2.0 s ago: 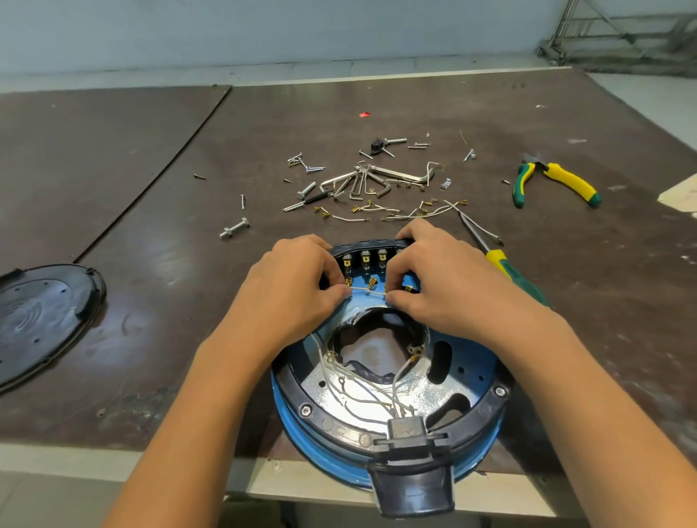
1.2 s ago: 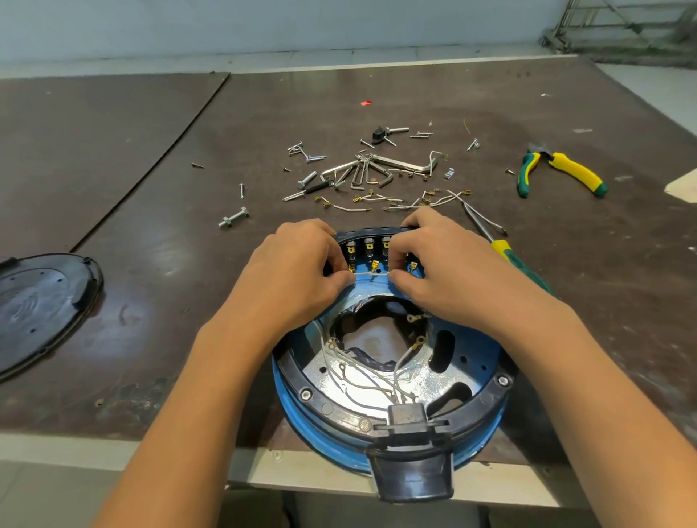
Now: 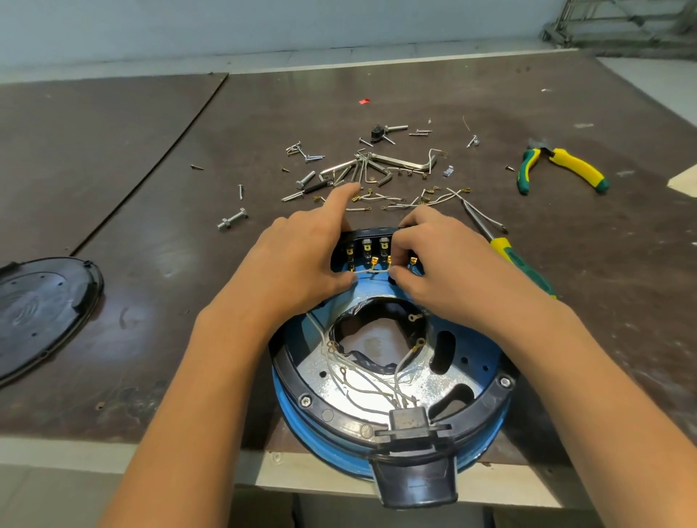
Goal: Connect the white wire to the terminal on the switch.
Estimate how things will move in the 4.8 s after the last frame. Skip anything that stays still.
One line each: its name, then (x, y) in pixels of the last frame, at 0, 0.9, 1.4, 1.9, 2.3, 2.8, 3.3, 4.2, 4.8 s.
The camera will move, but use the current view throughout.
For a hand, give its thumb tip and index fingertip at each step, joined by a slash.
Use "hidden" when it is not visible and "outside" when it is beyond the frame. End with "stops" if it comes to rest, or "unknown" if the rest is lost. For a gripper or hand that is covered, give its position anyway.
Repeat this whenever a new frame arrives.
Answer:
left hand: (359, 277)/(361, 180) (367, 280)/(368, 276) (376, 276)/(361, 276) (367, 278)/(365, 278) (377, 286)/(363, 279) (380, 279)/(361, 276) (378, 281)/(363, 277) (378, 279)/(361, 243) (356, 278)/(377, 206)
right hand: (386, 264)/(394, 271) (382, 272)/(382, 276) (381, 269)/(381, 272) (380, 268)/(382, 270) (385, 266)/(375, 269) (380, 270)/(386, 275) (380, 268)/(384, 271) (385, 260)/(383, 269) (388, 259)/(388, 264)

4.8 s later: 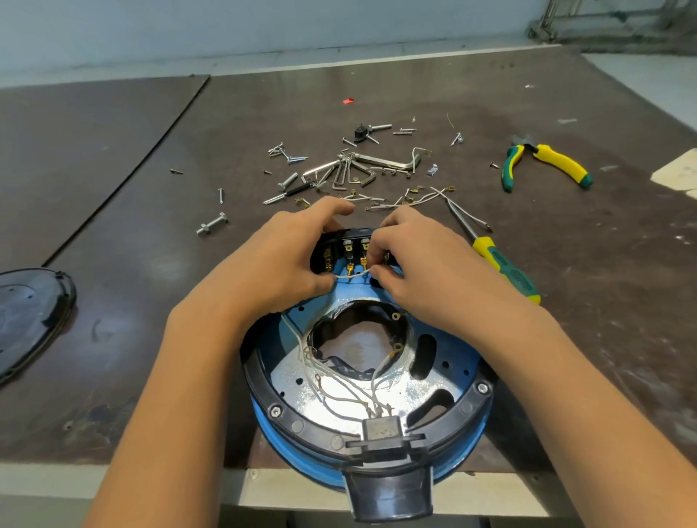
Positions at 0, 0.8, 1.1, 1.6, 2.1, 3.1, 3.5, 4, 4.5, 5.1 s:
round blue and black appliance housing: (368, 370) (370, 371) (376, 384) stops
white wire with brass connectors: (357, 274) (362, 273) (361, 285) (360, 283) (361, 282) (370, 283) stops
left hand: (336, 282)/(355, 208) (361, 281)/(363, 217) (363, 289)/(357, 236) (360, 283)/(354, 233) (362, 283)/(355, 218) (363, 290)/(363, 286) (357, 291)/(363, 288) (367, 290)/(363, 288) (368, 286)/(358, 284) (367, 290)/(363, 213)
right hand: (367, 262)/(367, 267) (361, 268)/(367, 272) (361, 289)/(364, 291) (361, 285)/(361, 288) (363, 279)/(363, 283) (378, 284)/(353, 275) (379, 287)/(350, 273) (377, 281)/(354, 270) (373, 281)/(365, 231) (381, 280)/(359, 200)

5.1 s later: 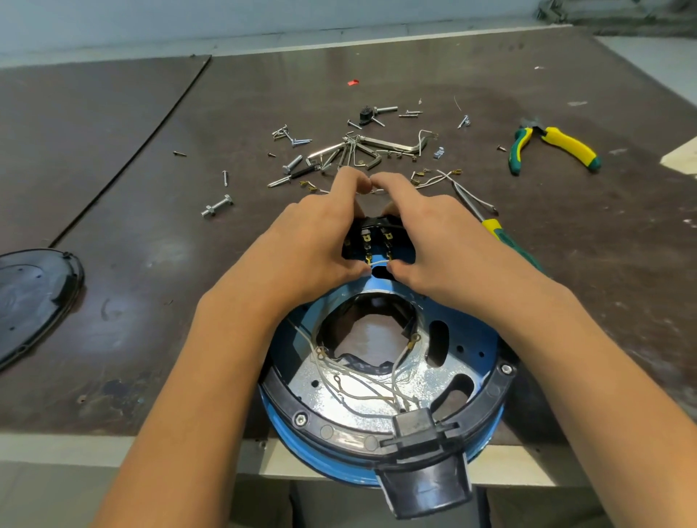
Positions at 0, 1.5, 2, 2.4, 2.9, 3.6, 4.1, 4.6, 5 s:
white wire with brass connectors: (380, 263) (381, 259) (380, 260) (384, 261) (386, 261) (385, 260) (386, 259) (408, 257) (408, 257)
left hand: (374, 270)/(371, 194) (379, 270)/(364, 219) (390, 273)/(378, 197) (385, 262)/(378, 215) (390, 268)/(377, 214) (390, 263)/(379, 218) (385, 270)/(380, 210) (405, 277)/(401, 207) (350, 253)/(390, 209)
right hand: (388, 261)/(367, 179) (377, 268)/(378, 205) (373, 258)/(370, 212) (387, 261)/(371, 217) (381, 263)/(374, 217) (384, 254)/(372, 223) (388, 253)/(376, 210) (479, 184)/(466, 175) (470, 211)/(479, 229)

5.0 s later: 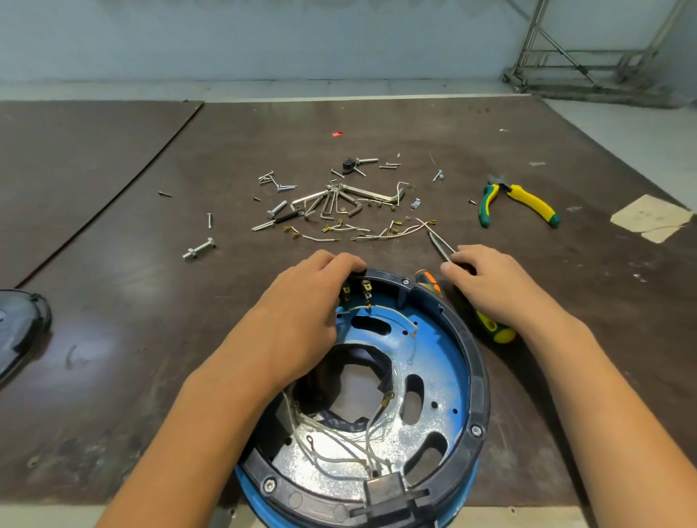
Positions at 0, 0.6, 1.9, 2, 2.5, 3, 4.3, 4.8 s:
round blue and black appliance housing: (363, 412) (363, 407) (366, 393) (365, 393) (362, 395) (351, 406) stops
long white wire with ring terminal: (435, 234) (428, 221) hidden hidden hidden hidden (451, 251) (451, 251)
white wire with brass connectors: (394, 235) (394, 235) (392, 234) (387, 238) (398, 241) (350, 244) (295, 289) (308, 289)
left hand: (329, 304)/(368, 262) (334, 292)/(352, 245) (345, 297)/(333, 261) (338, 297)/(330, 257) (328, 292)/(312, 237) (323, 264)/(321, 240) (290, 282)/(298, 277) (305, 281)/(309, 269)
right hand: (443, 262)/(453, 278) (465, 237)/(463, 228) (406, 237)/(385, 231) (402, 235)/(385, 235) (397, 225)/(400, 225) (339, 257)/(339, 251) (315, 287)/(312, 276) (325, 292)/(325, 267)

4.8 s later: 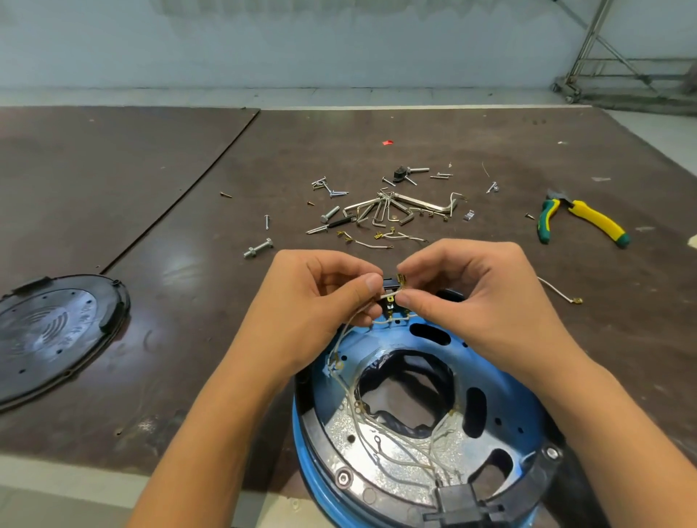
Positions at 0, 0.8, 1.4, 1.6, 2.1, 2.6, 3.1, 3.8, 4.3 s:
white wire with brass connectors: (386, 296) (382, 324) (379, 325) (381, 322) stops
left hand: (377, 288)/(381, 276) (380, 320)/(378, 319) (379, 336)/(375, 336) (376, 323)/(376, 324) (378, 319)/(378, 317) (379, 319)/(369, 324) (377, 324)/(376, 331) (375, 323)/(374, 330) (377, 323)/(367, 275)
right hand: (396, 299)/(399, 275) (390, 322)/(384, 275) (382, 329)/(383, 277) (381, 326)/(381, 265) (384, 321)/(381, 268) (384, 317)/(381, 268) (382, 325)/(382, 270) stops

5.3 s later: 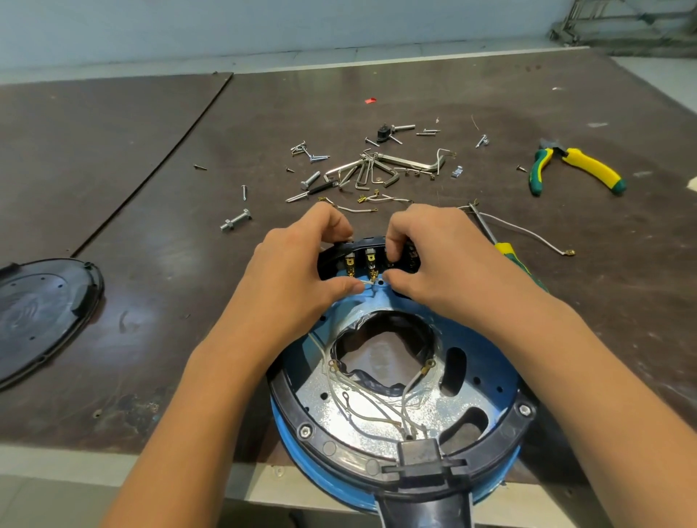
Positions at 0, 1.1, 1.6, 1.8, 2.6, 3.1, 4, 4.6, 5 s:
round blue and black appliance housing: (397, 373) (398, 375) (397, 373) (397, 373) (395, 372) (400, 377) (380, 364) (368, 373) (375, 370)
white wire with brass connectors: (368, 286) (368, 283) (366, 278) (366, 277) (365, 276) (367, 276) (360, 275) stops
short white wire with brass connectors: (384, 198) (384, 198) (384, 198) (384, 198) (384, 198) (384, 198) (367, 196) (381, 196) (370, 206)
left hand: (371, 288)/(350, 237) (372, 282)/(368, 274) (378, 282)/(352, 228) (376, 281)/(353, 221) (371, 275)/(358, 215) (372, 278)/(354, 208) (350, 268)/(333, 234) (356, 261)/(330, 207) (350, 195)/(352, 175)
right hand: (381, 274)/(390, 260) (368, 275)/(372, 280) (368, 279)/(374, 231) (367, 276)/(363, 229) (364, 272)/(365, 228) (372, 275)/(365, 243) (369, 221)/(356, 218) (386, 198)/(373, 186) (378, 226)/(369, 196)

